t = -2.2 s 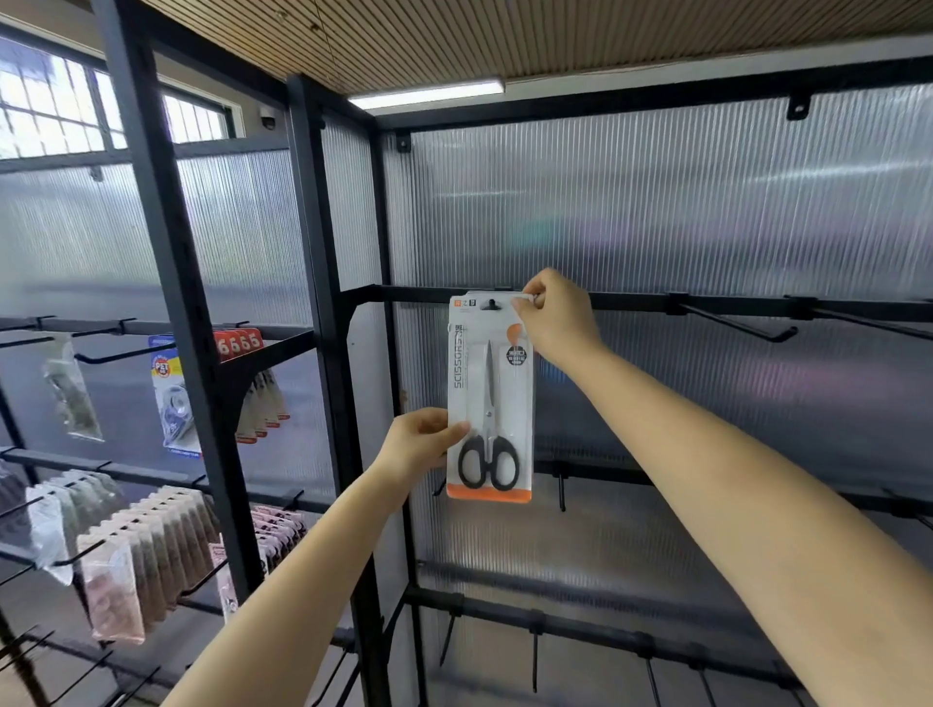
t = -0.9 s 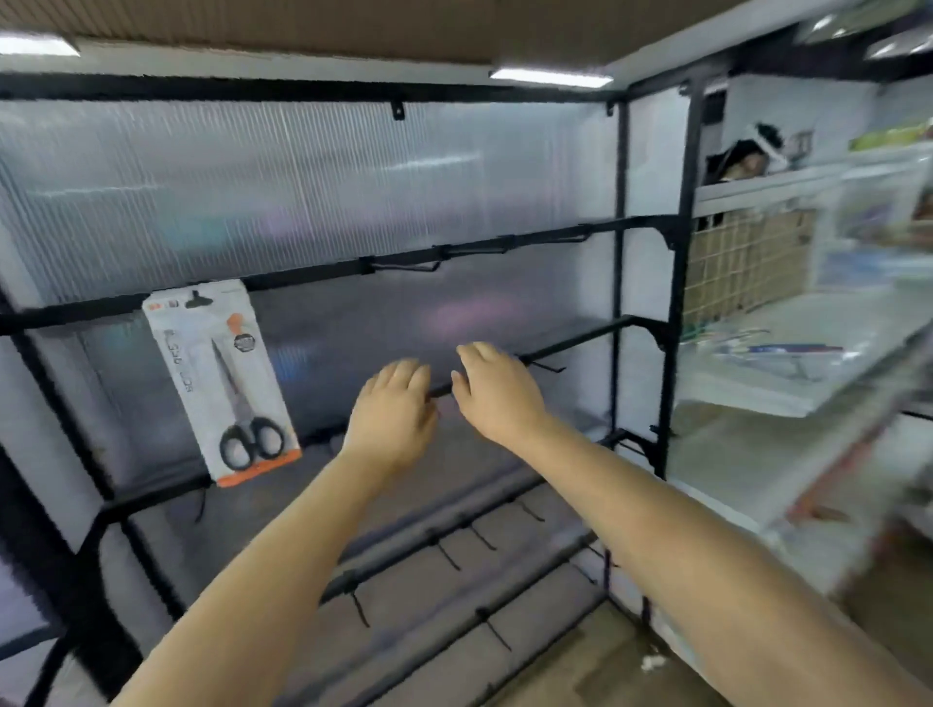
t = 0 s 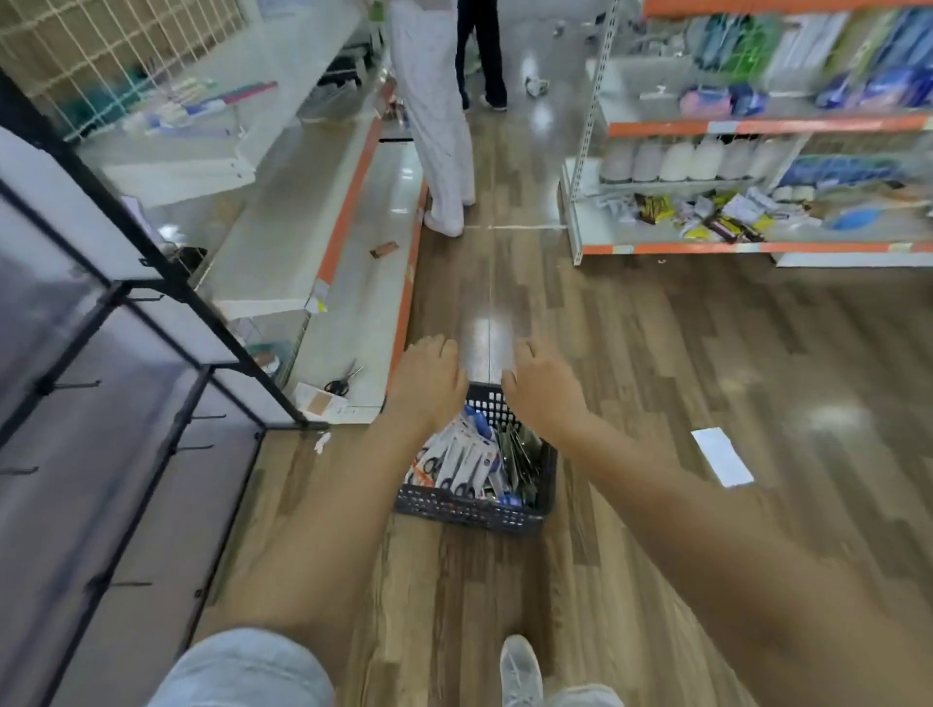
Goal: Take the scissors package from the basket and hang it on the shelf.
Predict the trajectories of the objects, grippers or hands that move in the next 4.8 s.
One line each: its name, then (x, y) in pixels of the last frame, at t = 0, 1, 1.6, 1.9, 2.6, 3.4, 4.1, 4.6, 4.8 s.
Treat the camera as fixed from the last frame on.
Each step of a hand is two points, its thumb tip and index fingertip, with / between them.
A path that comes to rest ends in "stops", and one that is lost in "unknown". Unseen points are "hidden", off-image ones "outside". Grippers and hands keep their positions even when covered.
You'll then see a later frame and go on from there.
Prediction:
white and orange scissors package: hidden (473, 461) (473, 461) (473, 461) (474, 461) (466, 434) (379, 282) (269, 209) (160, 229)
white and orange scissors package: hidden (453, 436) (453, 436) (453, 436) (454, 427) (440, 403) (326, 256) (203, 216) (70, 252)
left hand: (460, 360)/(449, 352) (431, 470)/(427, 463) (458, 459)/(449, 449) (456, 457)/(446, 450) (455, 455)/(450, 456) (440, 433)/(440, 435) (331, 287)/(335, 298) (190, 243)/(207, 256) (40, 272)/(63, 292)
right hand: (513, 365)/(513, 356) (489, 468)/(499, 454) (471, 471)/(486, 454) (471, 474)/(492, 453) (467, 471)/(492, 468) (471, 433)/(479, 432) (386, 269)/(390, 271) (266, 186)/(271, 200) (151, 205)/(160, 219)

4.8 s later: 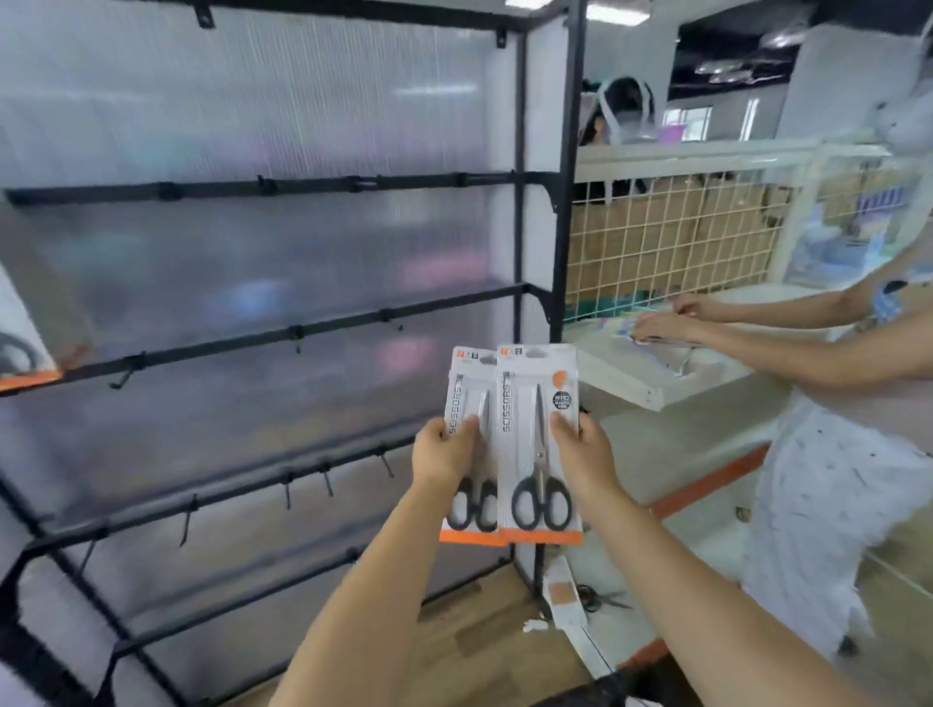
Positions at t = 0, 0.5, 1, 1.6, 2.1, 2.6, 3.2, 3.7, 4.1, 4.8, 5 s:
white and orange scissors package: (538, 443) (234, 403) outside outside outside outside outside outside hidden hidden hidden
white and orange scissors package: (472, 445) (137, 423) outside outside outside outside outside outside outside outside outside
left hand: (468, 415)/(465, 434) (150, 392)/(119, 425) outside outside outside outside outside outside outside outside outside
right hand: (553, 415)/(552, 422) (281, 364)/(277, 380) (58, 320)/(60, 336) outside outside/(0, 283) outside/(1, 291) outside outside outside outside outside

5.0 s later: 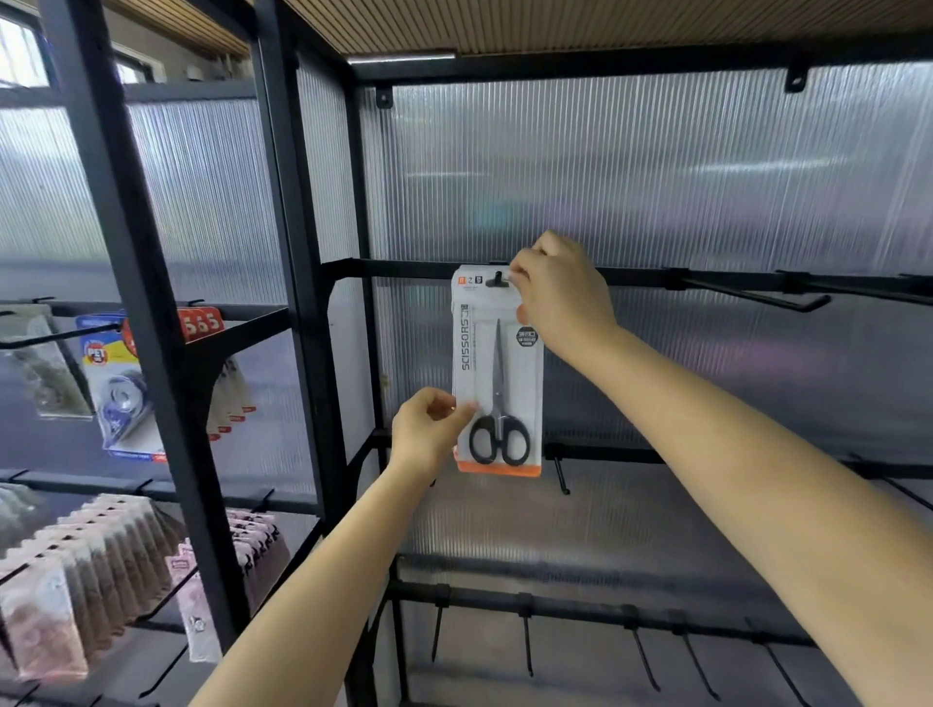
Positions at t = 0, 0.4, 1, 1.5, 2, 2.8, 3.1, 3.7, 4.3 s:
left hand: (473, 400)/(459, 411) (468, 400)/(450, 397) (671, 507)/(642, 449) outside unknown
right hand: (523, 273)/(520, 267) (534, 331)/(526, 287) (726, 506)/(737, 435) outside unknown

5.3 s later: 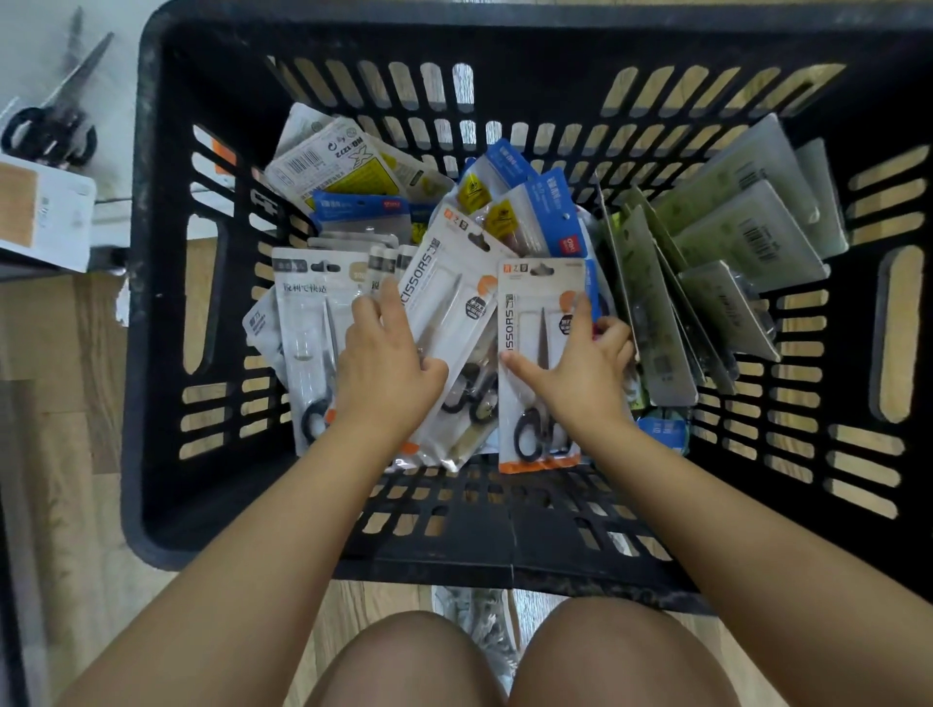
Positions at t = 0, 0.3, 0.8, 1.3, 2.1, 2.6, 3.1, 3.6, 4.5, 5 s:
white and orange scissors package: (542, 364) (523, 361) (533, 334) hidden hidden hidden hidden hidden hidden hidden
white and orange scissors package: (440, 321) (412, 332) (364, 318) hidden hidden hidden hidden hidden hidden hidden
left hand: (433, 354)/(388, 271) (422, 350)/(359, 271) (395, 338)/(319, 251) unknown
right hand: (499, 354)/(568, 291) (474, 364)/(552, 275) (475, 328)/(554, 223) unknown

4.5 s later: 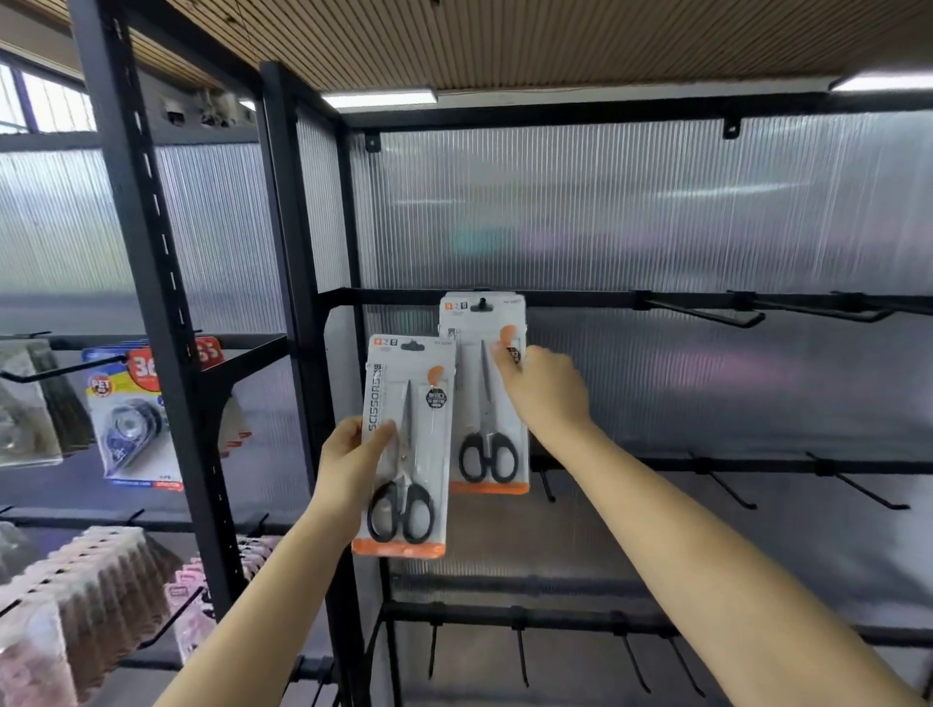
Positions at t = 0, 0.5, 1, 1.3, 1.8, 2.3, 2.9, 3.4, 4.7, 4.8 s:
white and orange scissors package: (487, 394) (469, 337) (469, 337) (469, 337) (469, 337) (469, 337) (469, 337) (469, 337) hidden hidden
white and orange scissors package: (407, 445) (453, 422) (479, 415) (483, 397) (486, 392) (494, 426) (506, 425) (497, 415) (484, 394) (485, 393)
left hand: (390, 421)/(389, 429) (432, 398)/(430, 403) (456, 427)/(444, 424) (455, 410)/(444, 408) (463, 406)/(449, 410) (463, 428)/(438, 391) (465, 437)/(462, 438) (452, 420)/(446, 420) (456, 404)/(435, 368) (458, 403)/(437, 368)
right hand: (498, 339)/(521, 382) (499, 303)/(505, 311) (511, 302)/(506, 305) (514, 287)/(510, 292) (516, 291)/(513, 298) (531, 331)/(528, 304) (538, 362)/(550, 338) (528, 323)/(524, 307) (501, 312)/(503, 296) (499, 309)/(502, 293)

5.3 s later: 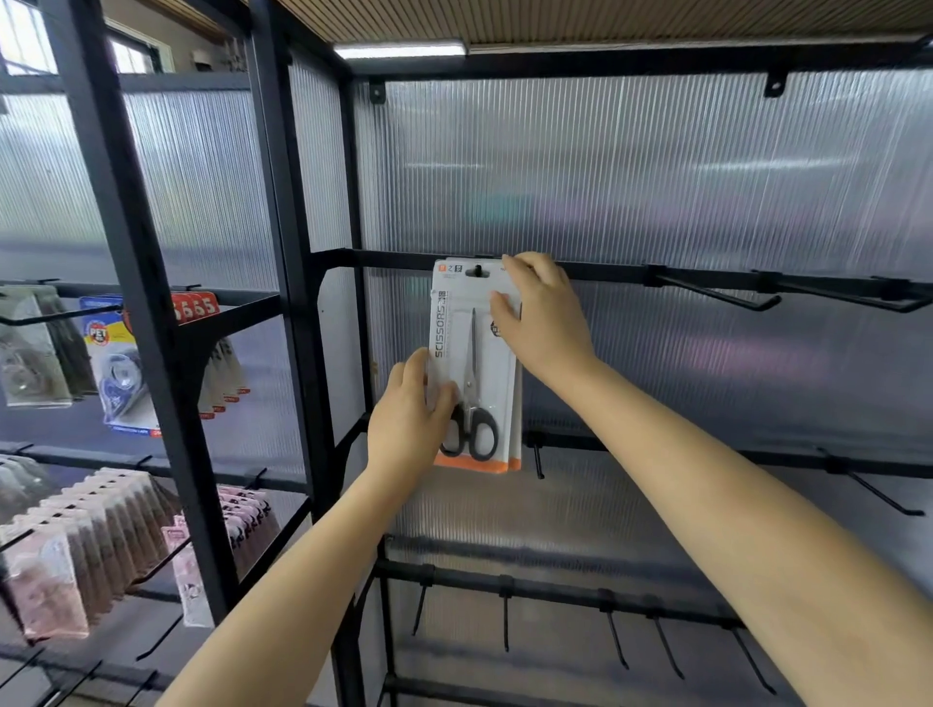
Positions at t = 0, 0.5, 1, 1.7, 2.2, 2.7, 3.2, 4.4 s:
left hand: (446, 377)/(423, 342) (463, 378)/(429, 345) (612, 439)/(600, 393) outside unknown
right hand: (494, 293)/(506, 258) (498, 303)/(523, 254) (661, 413)/(692, 357) outside unknown

